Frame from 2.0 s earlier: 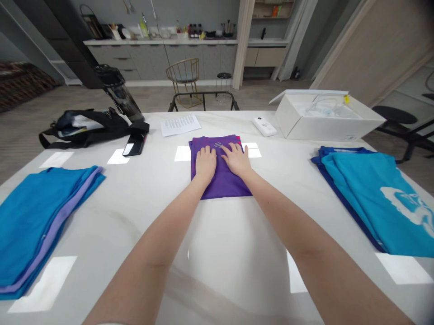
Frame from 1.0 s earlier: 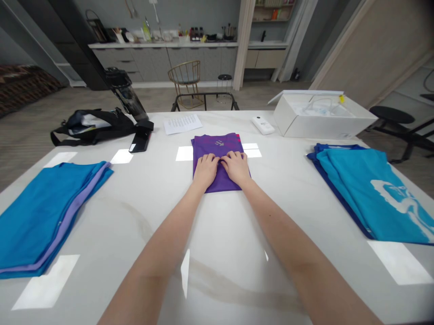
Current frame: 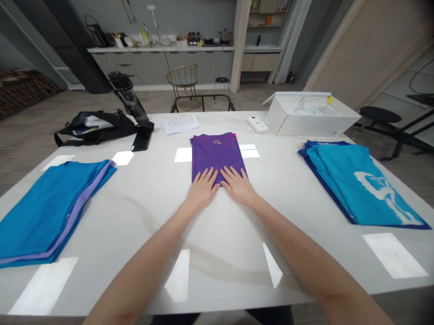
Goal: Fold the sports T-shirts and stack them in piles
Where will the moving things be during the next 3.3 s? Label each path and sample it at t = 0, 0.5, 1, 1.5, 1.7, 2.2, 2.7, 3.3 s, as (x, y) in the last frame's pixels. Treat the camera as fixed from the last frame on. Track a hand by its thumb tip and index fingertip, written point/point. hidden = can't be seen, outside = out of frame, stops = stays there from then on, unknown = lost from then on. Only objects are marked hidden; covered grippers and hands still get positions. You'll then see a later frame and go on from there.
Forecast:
dark purple sports T-shirt: (218, 158) (218, 158) (219, 163) (219, 176) (221, 194) (224, 212) stops
left hand: (219, 185)/(217, 172) (198, 193)/(197, 180) (192, 188)/(194, 187) (186, 209)/(192, 205) (183, 236)/(191, 232) (191, 214)/(191, 207) (201, 178)/(193, 172) (201, 172)/(200, 170)
right hand: (221, 183)/(220, 171) (239, 188)/(244, 174) (250, 183)/(246, 182) (254, 201)/(250, 200) (262, 228)/(256, 228) (252, 206)/(252, 203) (236, 174)/(241, 176) (238, 171)/(237, 167)

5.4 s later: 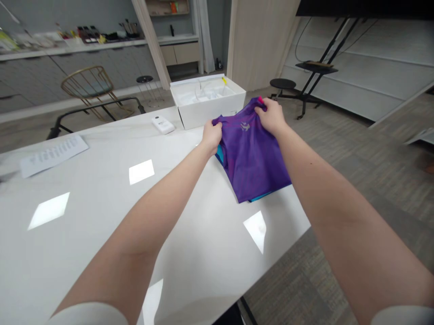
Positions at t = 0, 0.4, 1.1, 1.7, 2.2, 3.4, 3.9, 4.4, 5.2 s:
blue sports T-shirt with Peak logo: outside outside outside outside outside outside outside (8, 258) (69, 264)
left hand: (225, 125)/(221, 122) (226, 145)/(219, 139) (254, 183)/(242, 173) (203, 211)/(203, 208) (44, 272)/(54, 267) outside outside (41, 263)/(54, 253) (67, 278)/(69, 257)
right hand: (253, 108)/(255, 108) (258, 136)/(264, 126) (286, 161)/(290, 154) (221, 188)/(219, 185) (68, 252)/(76, 245) outside (22, 254)/(28, 253) (116, 225)/(127, 224) (117, 235)/(123, 232)

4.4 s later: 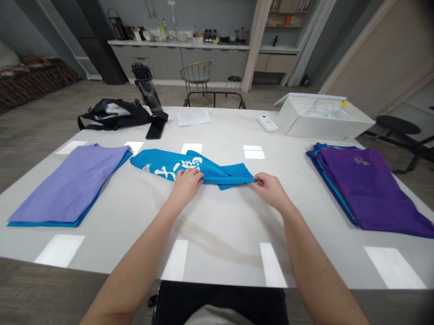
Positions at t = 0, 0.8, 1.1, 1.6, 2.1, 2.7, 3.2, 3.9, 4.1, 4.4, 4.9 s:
blue sports T-shirt with Peak logo: (193, 170) (212, 191) (218, 183) (213, 189) (215, 194) (225, 211) (224, 202) (226, 202) (227, 199) stops
left hand: (202, 181)/(205, 180) (215, 198)/(214, 187) (217, 195)/(216, 180) (206, 181)/(211, 174) (219, 192)/(213, 189) (212, 209)/(214, 208) (206, 187)/(209, 189) (194, 168)/(194, 173) (169, 163)/(167, 168) (184, 169)/(183, 168) (189, 181)/(196, 176)
right hand: (250, 183)/(253, 187) (240, 190)/(241, 191) (269, 173)/(270, 175) (228, 209)/(227, 209) (230, 217)/(233, 217) (233, 183)/(232, 195) (254, 169)/(253, 171) (264, 193)/(261, 188) (277, 192)/(269, 186) (267, 181)/(264, 176) (282, 176)/(287, 180)

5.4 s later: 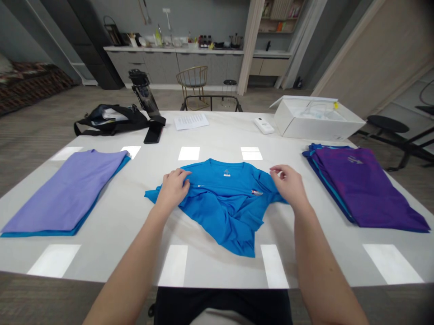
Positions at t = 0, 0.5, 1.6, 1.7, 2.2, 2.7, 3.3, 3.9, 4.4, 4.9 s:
blue sports T-shirt with Peak logo: (224, 200) (222, 202) (224, 191) (224, 186) (224, 183) (224, 179) (225, 179) (225, 177) (225, 171) (227, 176)
left hand: (187, 179)/(191, 173) (209, 168)/(203, 161) (196, 130)/(194, 129) (197, 127)/(195, 126) (197, 146)/(193, 141) (183, 151)/(179, 145) (183, 149)/(179, 144) (186, 150)/(183, 144) (235, 211)/(233, 199) (218, 206)/(225, 202)
right hand: (272, 173)/(270, 171) (241, 168)/(242, 170) (239, 132)/(240, 133) (237, 129)/(238, 130) (253, 144)/(259, 143) (275, 150)/(278, 152) (268, 144)/(268, 145) (269, 147)/(272, 145) (239, 195)/(239, 198) (254, 217)/(252, 219)

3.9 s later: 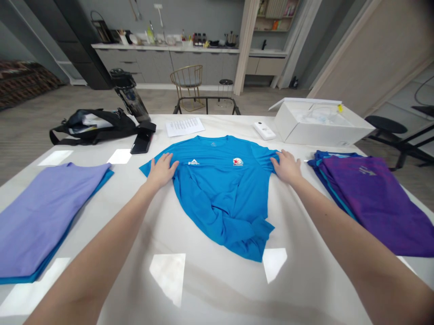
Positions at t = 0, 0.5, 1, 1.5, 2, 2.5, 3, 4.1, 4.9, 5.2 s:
blue sports T-shirt with Peak logo: (223, 191) (224, 195) (228, 211) (236, 241) (231, 239) (232, 245) (232, 246) (228, 225) (228, 214) (229, 209)
left hand: (178, 162)/(176, 155) (237, 242)/(234, 226) (216, 240)/(225, 232) (144, 287)/(158, 287) (176, 320)/(186, 295) (146, 323)/(158, 310) outside (167, 163)/(165, 163) (152, 154)/(153, 151) (177, 143)/(177, 140)
right hand: (272, 157)/(275, 154) (241, 220)/(241, 222) (260, 251)/(258, 251) (300, 260)/(300, 258) (308, 289)/(303, 277) outside/(306, 322) outside (275, 160)/(275, 158) (276, 149)/(278, 150) (257, 142)/(257, 140)

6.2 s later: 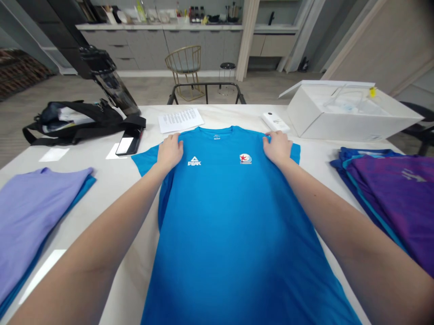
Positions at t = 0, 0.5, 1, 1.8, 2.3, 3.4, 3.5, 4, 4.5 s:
blue sports T-shirt with Peak logo: (231, 217) (232, 232) (232, 233) (235, 237) (240, 256) (243, 279) (243, 279) (241, 290) (240, 287)
left hand: (181, 142)/(179, 135) (146, 165)/(134, 160) (138, 163)/(138, 157) (168, 213)/(172, 207) (172, 316)/(177, 286) outside outside outside outside
right hand: (265, 136)/(266, 134) (290, 156)/(302, 159) (298, 155)/(301, 158) (284, 203)/(282, 197) outside/(255, 319) outside outside outside outside

